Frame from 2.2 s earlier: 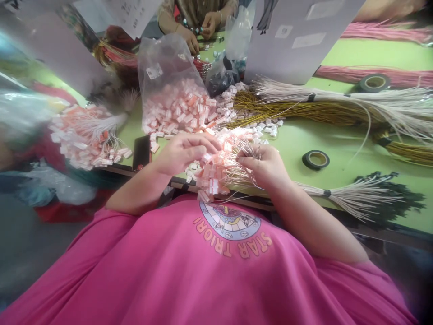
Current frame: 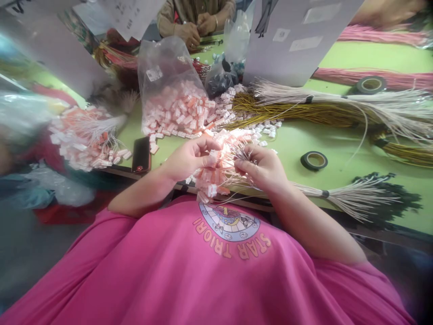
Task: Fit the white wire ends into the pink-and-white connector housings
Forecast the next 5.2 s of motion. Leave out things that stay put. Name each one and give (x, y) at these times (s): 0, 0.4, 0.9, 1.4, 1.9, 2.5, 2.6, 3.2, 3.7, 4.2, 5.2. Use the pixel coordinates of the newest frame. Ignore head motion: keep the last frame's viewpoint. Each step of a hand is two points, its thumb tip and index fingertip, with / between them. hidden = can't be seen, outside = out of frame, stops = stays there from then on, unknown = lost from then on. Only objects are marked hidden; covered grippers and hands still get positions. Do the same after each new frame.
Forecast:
pink-and-white connector housing: (214, 156) (218, 157) (219, 158) (225, 161) (227, 160) (227, 161) (227, 161) hidden hidden hidden hidden
pink-and-white connector housing: hidden hidden hidden hidden hidden hidden hidden (178, 155) (217, 158) (222, 161) hidden
left hand: (221, 161)/(219, 151) (222, 162)/(222, 152) (225, 162)/(223, 154) (226, 164)/(229, 158) (227, 163)/(231, 158) (228, 165)/(231, 162) (225, 163)/(228, 159) (181, 156)/(177, 155) (220, 167)/(223, 155) (225, 166)/(225, 157) (196, 147)/(200, 136)

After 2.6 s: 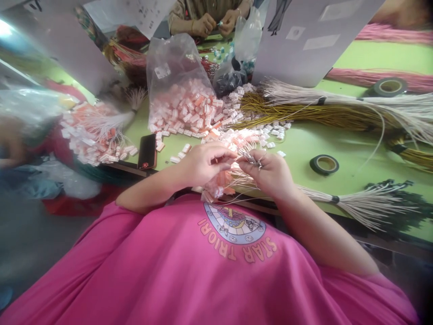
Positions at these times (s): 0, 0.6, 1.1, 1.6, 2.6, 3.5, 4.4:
pink-and-white connector housing: hidden (184, 154) (224, 158) (229, 161) hidden hidden hidden
pink-and-white connector housing: hidden hidden hidden hidden hidden (187, 149) (229, 164)
left hand: (232, 163)/(236, 160) (187, 154)/(183, 154) (227, 167)/(231, 156) (232, 167)/(233, 157) (203, 146)/(208, 135) (185, 141)/(188, 145) (232, 168)/(235, 160)
right hand: (239, 162)/(241, 168) (243, 163)/(245, 168) (241, 163)/(241, 168) (246, 165)/(253, 175) (246, 158)/(245, 159) (241, 160)/(244, 167) (242, 170)/(249, 177)

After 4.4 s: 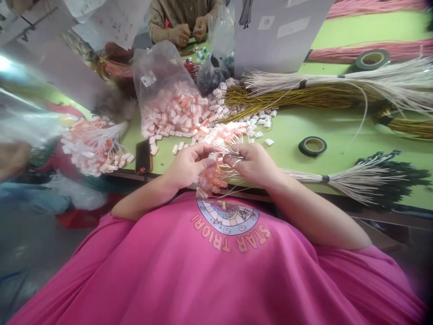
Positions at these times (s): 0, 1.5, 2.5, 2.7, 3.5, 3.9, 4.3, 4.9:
pink-and-white connector housing: hidden (177, 146) (206, 160) (206, 160) (211, 162) (212, 163) (208, 161) hidden
left hand: (216, 160)/(219, 152) (177, 146)/(178, 146) (211, 161)/(212, 153) (210, 162)/(212, 152) (216, 166)/(218, 158) (218, 166)/(219, 159) (206, 166)/(214, 159) (167, 148)/(167, 146)
right hand: (226, 160)/(233, 166) (227, 153)/(228, 157) (227, 161)/(227, 166) (228, 161)/(229, 167) (224, 164)/(221, 165) (222, 164)/(223, 166) (221, 161)/(222, 161) (225, 157)/(230, 160)

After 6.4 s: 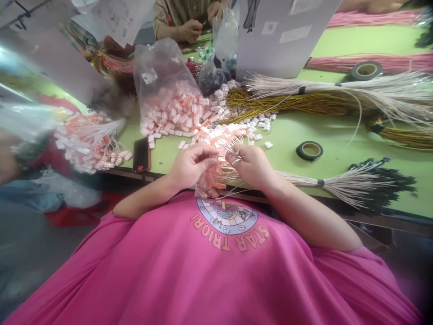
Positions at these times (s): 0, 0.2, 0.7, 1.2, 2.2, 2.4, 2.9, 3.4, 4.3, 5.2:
left hand: (216, 160)/(219, 155) (217, 162)/(221, 159) (219, 160)/(223, 158) (217, 156)/(221, 153) (220, 155)/(225, 152) (221, 156)/(227, 155) (218, 161)/(224, 161) (161, 134)/(157, 141) (217, 170)/(218, 154) (220, 163)/(224, 157)
right hand: (229, 158)/(238, 163) (228, 156)/(235, 163) (222, 156)/(224, 165) (227, 158)/(231, 165) (223, 155)/(225, 160) (224, 155)/(225, 161) (223, 160)/(225, 165) (231, 150)/(230, 153) (229, 155)/(237, 162) (228, 161)/(232, 164)

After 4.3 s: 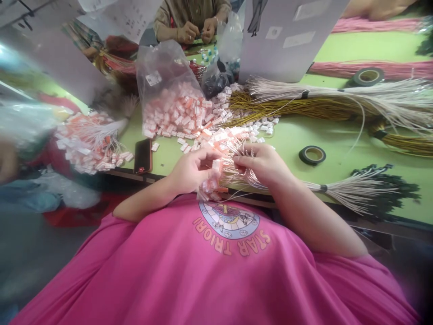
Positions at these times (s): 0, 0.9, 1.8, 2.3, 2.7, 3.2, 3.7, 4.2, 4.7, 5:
pink-and-white connector housing: (155, 146) (155, 146) (155, 146) (175, 151) (200, 156) (217, 163) (218, 162) (220, 165) hidden hidden
left hand: (221, 174)/(222, 158) (224, 166)/(228, 161) (223, 171)/(227, 170) (169, 140)/(158, 148) (196, 157)/(202, 161) (221, 166)/(222, 156) (223, 165)/(224, 156) (222, 170)/(228, 163) (184, 148)/(184, 146) (186, 144)/(185, 143)
right hand: (234, 159)/(241, 167) (232, 165)/(236, 168) (229, 166)/(237, 173) (232, 158)/(233, 162) (234, 161)/(237, 165) (234, 162)/(238, 169) (236, 163)/(237, 170) (232, 166)/(234, 173) (234, 159)/(234, 158) (236, 160)/(234, 164)

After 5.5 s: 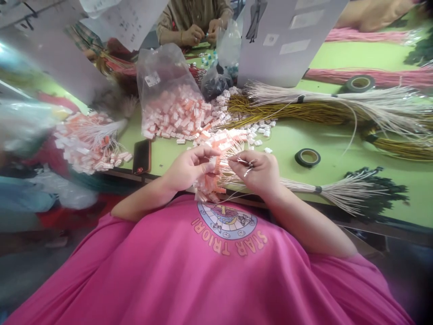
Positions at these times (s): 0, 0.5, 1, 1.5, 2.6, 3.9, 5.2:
pink-and-white connector housing: (181, 141) (181, 141) (181, 141) (180, 140) (216, 164) (221, 165) hidden
left hand: (218, 164)/(219, 155) (218, 165)/(220, 157) (224, 171)/(226, 165) (180, 141)/(181, 137) (221, 169)/(220, 158) (222, 170)/(227, 166) (216, 167)/(217, 155)
right hand: (231, 162)/(230, 167) (237, 163)/(234, 171) (230, 167)/(226, 172) (233, 161)/(231, 157) (230, 164)/(230, 169) (233, 168)/(233, 172) (230, 165)/(227, 168)

